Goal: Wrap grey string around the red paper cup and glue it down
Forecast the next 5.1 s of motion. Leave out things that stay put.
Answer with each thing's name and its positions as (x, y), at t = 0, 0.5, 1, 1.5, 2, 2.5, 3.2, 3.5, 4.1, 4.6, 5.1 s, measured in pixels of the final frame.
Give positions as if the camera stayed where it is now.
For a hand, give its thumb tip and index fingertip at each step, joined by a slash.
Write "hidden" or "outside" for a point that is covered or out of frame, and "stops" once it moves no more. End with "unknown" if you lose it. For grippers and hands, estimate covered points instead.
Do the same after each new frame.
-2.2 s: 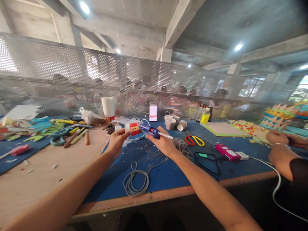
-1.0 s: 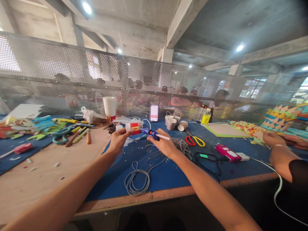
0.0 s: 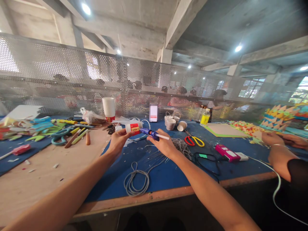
red and white paper cup: (133, 129) (134, 129) (134, 129) (135, 130) (136, 130) (136, 130) (137, 131) (136, 131) (137, 133) (138, 133) (140, 135)
blue hot glue gun: (152, 133) (152, 133) (153, 133) (153, 133) (154, 132) (154, 132) (159, 125) (167, 127) (193, 137) (195, 140) (195, 140)
left hand: (137, 133)/(136, 130) (137, 133)/(136, 130) (138, 133)/(137, 130) (138, 133)/(138, 131) (138, 133)/(138, 131) (140, 134)/(138, 133) (139, 134)/(138, 132) (139, 135)/(138, 133) (138, 136)/(138, 133) (139, 135)/(139, 133) (142, 136)/(142, 135)
right hand: (148, 138)/(154, 139) (149, 138)/(153, 138) (149, 137)/(153, 137) (149, 137)/(153, 137) (150, 136)/(154, 137) (150, 136)/(154, 137) (157, 129)/(160, 127) (168, 133)/(170, 128) (196, 141)/(199, 138) (175, 133)/(175, 131) (151, 138)/(152, 140)

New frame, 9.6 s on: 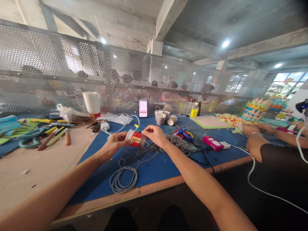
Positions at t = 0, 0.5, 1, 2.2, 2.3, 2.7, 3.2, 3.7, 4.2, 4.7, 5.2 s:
red and white paper cup: (136, 139) (136, 139) (136, 139) (136, 139) (136, 139) (136, 139) (136, 140) (136, 140) (136, 140) (136, 141) (134, 133)
right hand: (142, 132)/(143, 134) (141, 132)/(143, 134) (141, 132)/(144, 135) (142, 132)/(144, 134) (142, 132)/(144, 134) (142, 132)/(144, 134) (142, 132)/(144, 135) (142, 133)/(144, 135) (142, 133)/(144, 135) (142, 132)/(144, 134) (143, 125)/(142, 133)

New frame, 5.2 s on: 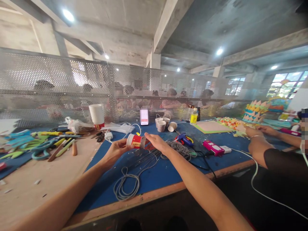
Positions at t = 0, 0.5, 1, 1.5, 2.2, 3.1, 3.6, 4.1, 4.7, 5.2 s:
red and white paper cup: (136, 141) (134, 140) (133, 139) (128, 138) (128, 139) (130, 139) (129, 139) (128, 138) (123, 136) (124, 136)
blue hot glue gun: (184, 139) (184, 139) (184, 139) (184, 139) (184, 139) (186, 137) (172, 123) (149, 128) (143, 138) (144, 139)
left hand: (136, 147)/(137, 143) (135, 144)/(137, 140) (132, 142)/(133, 141) (129, 140)/(129, 139) (129, 142)/(129, 140) (130, 142)/(129, 140) (130, 141)/(130, 140) (126, 140)/(128, 139) (125, 138)/(125, 136) (126, 138)/(126, 136)
right hand: (144, 133)/(144, 141) (141, 141)/(142, 136) (143, 140)/(144, 136) (143, 142)/(143, 141) (166, 137)/(165, 142) (189, 140)/(189, 135) (169, 128)/(170, 130) (141, 133)/(143, 136) (139, 143)/(142, 143) (139, 144)/(144, 145)

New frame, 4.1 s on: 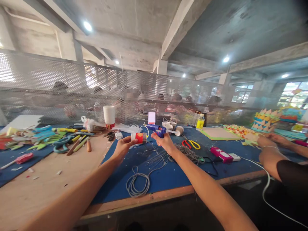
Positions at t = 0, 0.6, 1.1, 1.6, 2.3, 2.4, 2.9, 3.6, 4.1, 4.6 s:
blue hot glue gun: (159, 130) (153, 139) (153, 140) (153, 141) (153, 141) (153, 141) (153, 141) (153, 141) (154, 140) (155, 139)
right hand: (152, 134)/(153, 137) (149, 144)/(152, 144) (149, 145)/(153, 146) (149, 145)/(154, 146) (149, 145)/(154, 147) (149, 145)/(154, 147) (148, 146)/(154, 147) (149, 146)/(154, 147) (149, 144)/(154, 146) (150, 143)/(155, 145)

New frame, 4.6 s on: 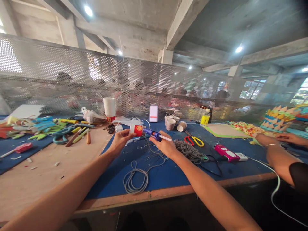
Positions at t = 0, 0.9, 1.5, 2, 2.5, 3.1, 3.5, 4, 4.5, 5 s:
red and white paper cup: (137, 130) (138, 131) (138, 133) (139, 132) (138, 131) (143, 137) (145, 138) stops
blue hot glue gun: (155, 135) (168, 125) (199, 137) (191, 140) (194, 141) stops
left hand: (138, 134)/(138, 132) (138, 136)/(139, 134) (138, 136)/(138, 135) (139, 136)/(139, 135) (137, 133)/(139, 132) (143, 140)/(145, 137) stops
right hand: (151, 138)/(155, 140) (168, 131)/(170, 126) (200, 141)/(202, 137) (192, 135)/(193, 132) (145, 141)/(146, 140) (149, 133)/(149, 134) (152, 132)/(153, 133) (154, 132)/(155, 134) stops

